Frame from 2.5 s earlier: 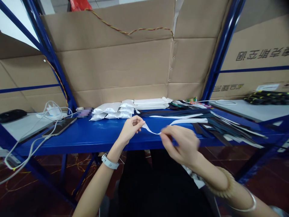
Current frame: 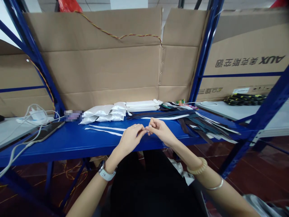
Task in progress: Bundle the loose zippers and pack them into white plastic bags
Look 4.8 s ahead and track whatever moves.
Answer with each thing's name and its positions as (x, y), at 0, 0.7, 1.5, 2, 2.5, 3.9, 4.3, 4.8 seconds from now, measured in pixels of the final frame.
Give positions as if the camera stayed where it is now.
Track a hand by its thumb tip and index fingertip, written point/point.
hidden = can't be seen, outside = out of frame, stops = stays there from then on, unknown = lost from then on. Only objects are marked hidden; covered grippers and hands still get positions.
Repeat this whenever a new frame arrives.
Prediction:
white zipper: (122, 131) (138, 128) (144, 128) stops
dark blue zipper: hidden hidden hidden (153, 116) (155, 115) (163, 121) (134, 111) (132, 124)
left hand: (146, 131)/(146, 135) (136, 128)/(136, 132) (115, 121)/(115, 124) (130, 119)/(130, 119) (131, 114)/(132, 116) (131, 122)/(131, 125) (95, 112)/(93, 113) (100, 115)/(97, 111)
right hand: (146, 127)/(155, 128) (153, 123)/(160, 122) (179, 114)/(182, 111) (175, 115)/(176, 111) (168, 119)/(168, 117) (149, 124)/(150, 129) (173, 110)/(172, 112) (166, 116)/(167, 119)

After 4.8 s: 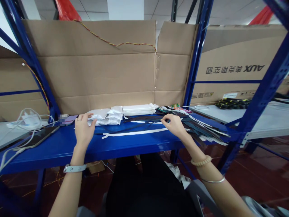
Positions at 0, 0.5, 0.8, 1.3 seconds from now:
dark blue zipper: (129, 128) (127, 129) (129, 129) (139, 130)
left hand: (97, 119)/(94, 116) (140, 133)/(140, 134) (139, 132)/(139, 135) (135, 133)/(136, 134)
right hand: (162, 120)/(163, 123) (145, 126)/(147, 134) (142, 129)/(145, 131) (143, 129)/(145, 135)

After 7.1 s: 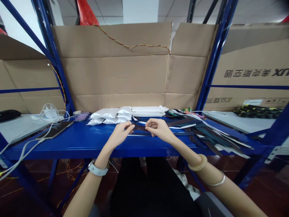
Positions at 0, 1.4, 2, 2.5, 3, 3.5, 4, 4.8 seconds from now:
dark brown zipper: (165, 127) (136, 118) (142, 133) (139, 134) (152, 130) (158, 116) (156, 130) (153, 133)
left hand: (134, 125)/(132, 131) (94, 112)/(94, 120) (145, 129)/(144, 134) (150, 134)/(150, 138) (139, 132)/(137, 135) (113, 120)/(113, 123) (119, 129)/(115, 133) (124, 129)/(123, 132)
right hand: (146, 129)/(147, 128) (180, 123)/(186, 128) (164, 122)/(167, 133) (152, 131)/(156, 137) (164, 123)/(169, 134) (201, 110)/(202, 120) (190, 118)/(194, 124) unknown

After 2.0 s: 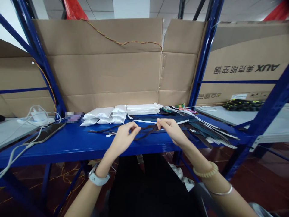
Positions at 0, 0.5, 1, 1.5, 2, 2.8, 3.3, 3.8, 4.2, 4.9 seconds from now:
dark brown zipper: (135, 131) (133, 133) (145, 128) (151, 114) (150, 128) (146, 131) stops
dark navy zipper: hidden hidden hidden hidden (155, 120) (158, 120) (160, 119) (160, 119) (162, 121) (140, 115)
left hand: (139, 127)/(138, 132) (144, 132)/(145, 135) (134, 131)/(132, 134) (107, 120)/(106, 123) (113, 129)/(110, 133) (118, 128)/(118, 131) (134, 133)/(133, 133) (141, 133)/(139, 136) (139, 130)/(138, 133) (100, 116)/(99, 118)
right hand: (158, 119)/(161, 130) (146, 129)/(150, 134) (158, 121)/(163, 131) (192, 106)/(193, 115) (183, 114)/(187, 120) unknown

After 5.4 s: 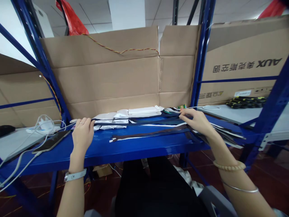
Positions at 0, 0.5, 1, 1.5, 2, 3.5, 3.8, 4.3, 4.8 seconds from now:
dark navy zipper: (138, 121) (132, 140) (124, 144) (121, 144) (121, 144) (147, 133) stops
left hand: (95, 122)/(94, 126) (131, 128)/(130, 131) (146, 137)/(145, 141) (145, 139)/(143, 142) (143, 141)/(141, 146) (113, 135)/(110, 140) (113, 136)/(110, 141) (112, 135)/(111, 138) (115, 134)/(116, 136)
right hand: (180, 116)/(180, 118) (157, 123)/(158, 134) (147, 134)/(152, 135) (146, 137)/(149, 141) (145, 140)/(148, 144) (182, 122)/(188, 126) (181, 123)/(188, 128) (155, 122)/(155, 121) (141, 124)/(143, 124)

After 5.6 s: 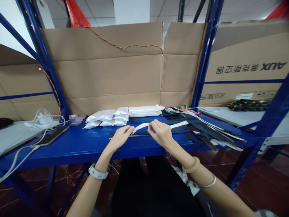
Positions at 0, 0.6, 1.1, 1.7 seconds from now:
white zipper: (158, 125) (161, 131) (164, 131) (165, 131)
left hand: (134, 128)/(135, 133) (132, 124)/(133, 130) (141, 132)/(140, 138) (146, 132)/(143, 136)
right hand: (152, 125)/(151, 129) (148, 136)/(143, 135) (141, 138)/(144, 146) (143, 138)/(143, 144)

